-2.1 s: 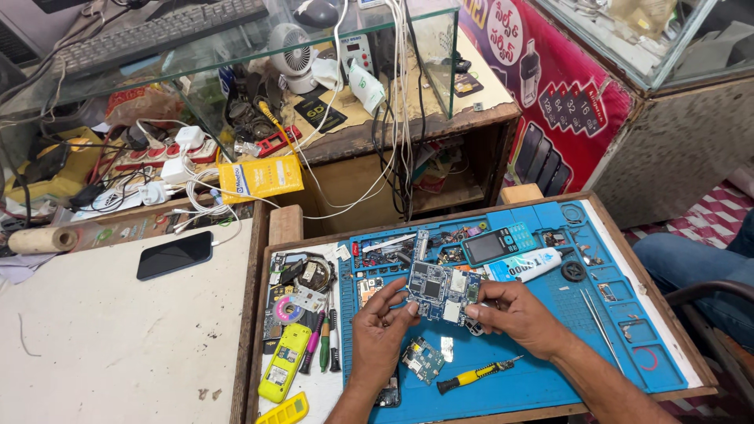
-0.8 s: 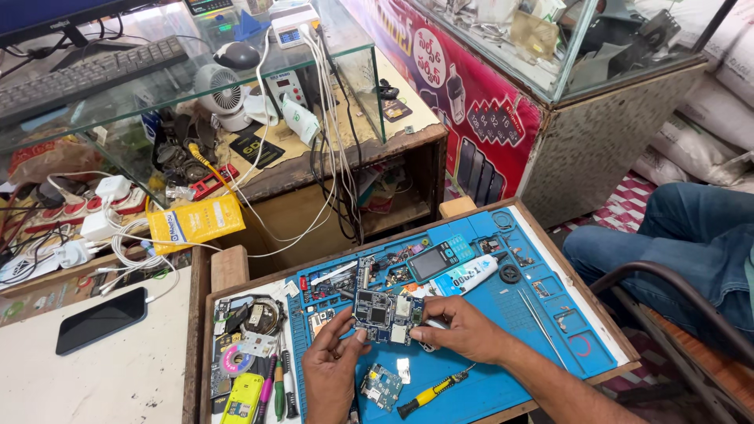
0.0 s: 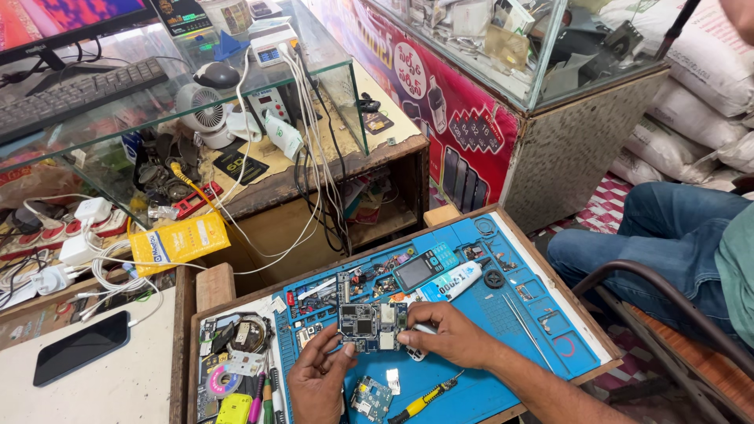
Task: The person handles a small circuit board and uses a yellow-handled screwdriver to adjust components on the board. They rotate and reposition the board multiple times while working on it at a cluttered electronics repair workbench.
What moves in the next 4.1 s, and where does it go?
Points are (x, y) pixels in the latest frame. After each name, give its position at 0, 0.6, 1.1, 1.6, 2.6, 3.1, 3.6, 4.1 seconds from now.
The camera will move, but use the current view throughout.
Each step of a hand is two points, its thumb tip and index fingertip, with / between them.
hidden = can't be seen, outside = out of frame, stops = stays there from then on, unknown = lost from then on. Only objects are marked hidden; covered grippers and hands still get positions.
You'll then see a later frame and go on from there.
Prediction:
left hand: (350, 348)/(336, 326) (350, 350)/(333, 322) (353, 351)/(338, 322) (355, 353)/(340, 325) (355, 357)/(344, 328) (355, 357)/(345, 330) (357, 358)/(345, 330) (361, 360)/(347, 336)
right hand: (401, 337)/(411, 346) (409, 324)/(408, 336) stops

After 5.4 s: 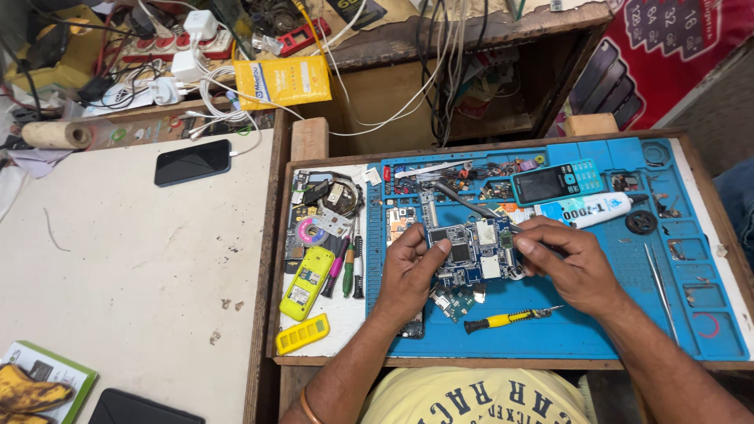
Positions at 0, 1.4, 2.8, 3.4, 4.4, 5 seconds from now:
blue circuit board: (471, 251) (477, 252) (476, 215) (406, 189) (432, 205) (425, 216)
yellow-handled screwdriver: (507, 318) (507, 318) (507, 318) (507, 318) (500, 317) (550, 270)
grey and white toothbrush: (500, 218) (518, 232) (556, 180) (502, 215) (510, 229) (510, 229)
left hand: (446, 243)/(451, 238) (452, 246)/(457, 244) (443, 242)/(433, 212) (415, 223)/(406, 204) (417, 226)/(421, 215) (434, 236)/(428, 215)
right hand: (523, 244)/(511, 248) (514, 262)/(520, 262) (560, 219)/(546, 208) (530, 234)/(522, 218) (505, 332)/(509, 314) (532, 283)/(524, 267)

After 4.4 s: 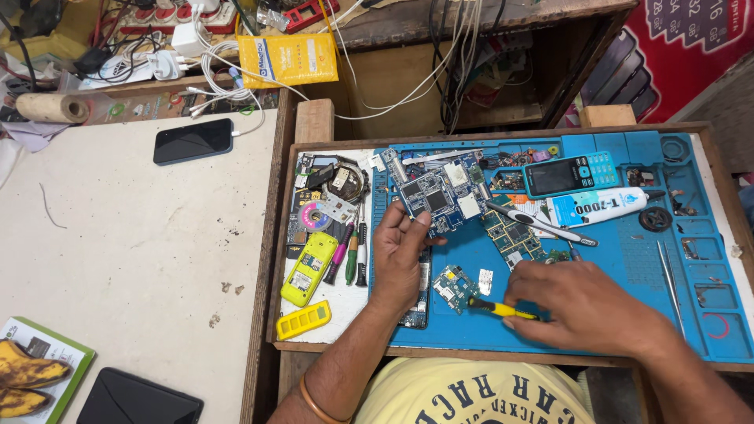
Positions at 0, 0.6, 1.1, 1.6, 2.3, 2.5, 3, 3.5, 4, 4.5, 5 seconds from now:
blue circuit board: (443, 193) (435, 205) (458, 208) (451, 201) (454, 201) (454, 201) (453, 201) (446, 198) (451, 196) (440, 197) (444, 204)
yellow-handled screwdriver: (507, 310) (562, 264) (560, 263) (518, 280) (527, 271) (528, 272) (528, 274) (504, 281) (501, 280) (520, 279) (523, 281)
left hand: (426, 214)/(431, 203) (444, 225)/(438, 203) (457, 231)/(474, 223) (441, 221)/(470, 229) (444, 222)/(472, 228) (444, 221)/(473, 228) (442, 221)/(471, 227) (440, 220)/(468, 218) (445, 221)/(470, 216) (429, 213)/(453, 215) (442, 217)/(455, 216)
right hand: (512, 324)/(516, 306) (543, 276)/(536, 260) (541, 262)/(540, 243) (501, 285)/(496, 262) (512, 271)/(509, 250) (515, 270)/(512, 251) (515, 275)/(510, 256) (494, 285)/(488, 267) (493, 281)/(488, 263) (507, 276)/(504, 257) (509, 280)/(506, 261)

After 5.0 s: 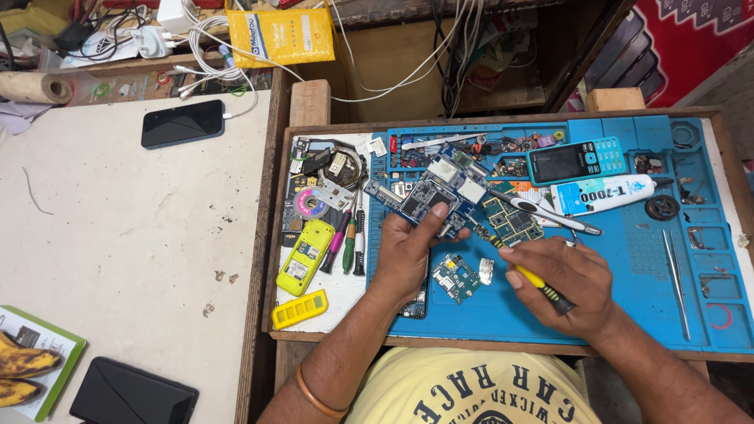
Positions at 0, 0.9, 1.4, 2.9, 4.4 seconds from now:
blue circuit board: (444, 193) (455, 209) (465, 221) (453, 215) (439, 202)
yellow-handled screwdriver: (525, 273) (550, 265) (540, 260) (546, 254) (532, 256)
left hand: (442, 207)/(456, 206) (457, 222)/(460, 218) (465, 231)/(469, 229) (453, 217)/(462, 217) (437, 203)/(450, 206)
right hand: (511, 272)/(509, 252) (532, 256)/(527, 241) (523, 258)/(521, 240) (531, 251)/(530, 233) (516, 253)/(515, 233)

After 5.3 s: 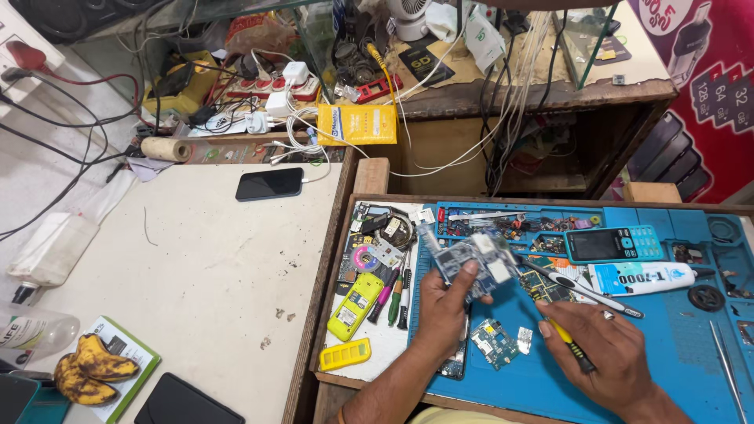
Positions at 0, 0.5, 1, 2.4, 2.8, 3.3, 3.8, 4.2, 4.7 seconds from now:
blue circuit board: (474, 261) (473, 260) (513, 282) (479, 264) (486, 268) (485, 269) (492, 276) (505, 287) (521, 306)
yellow-handled screwdriver: (558, 329) (561, 321) (556, 327) (538, 346) (547, 355) (523, 357) (500, 359) (568, 332) (568, 326)
left hand: (473, 265)/(484, 263) (480, 271)/(482, 269) (509, 300)/(509, 286) (468, 264)/(481, 266) (487, 273)/(489, 266) (483, 273)/(481, 262) (482, 274)/(473, 252) (484, 281)/(485, 262) (508, 298)/(508, 262)
right hand: (545, 328)/(545, 307) (548, 323)/(548, 299) (543, 336)/(542, 309) (529, 350)/(522, 327) (538, 363)/(536, 333) outside (534, 387)/(527, 367) (552, 333)/(557, 308) (552, 330)/(555, 304)

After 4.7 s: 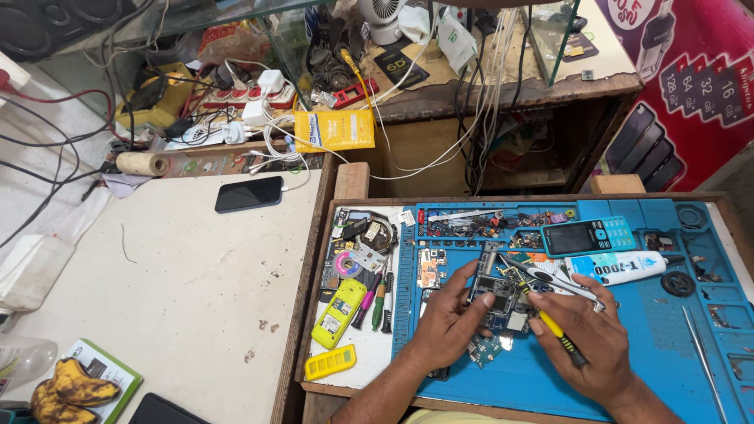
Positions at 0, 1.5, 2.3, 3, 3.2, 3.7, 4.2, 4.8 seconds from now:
blue circuit board: (502, 303) (504, 300) (477, 272) (501, 281) (502, 286) (504, 286) (502, 284) (504, 293)
yellow-handled screwdriver: (548, 320) (537, 330) (553, 319) (568, 299) (564, 301) (562, 299) stops
left hand: (488, 296)/(488, 260) (491, 302)/(488, 260) (466, 277)/(452, 241) (474, 305)/(478, 251) (477, 307)/(479, 250) (482, 306)/(461, 233) (492, 324)/(464, 231) (497, 332)/(465, 231)
right hand: (533, 325)/(534, 300) (522, 332)/(522, 309) (536, 319)/(533, 298) (531, 319)/(548, 276) (528, 321)/(543, 278) stops

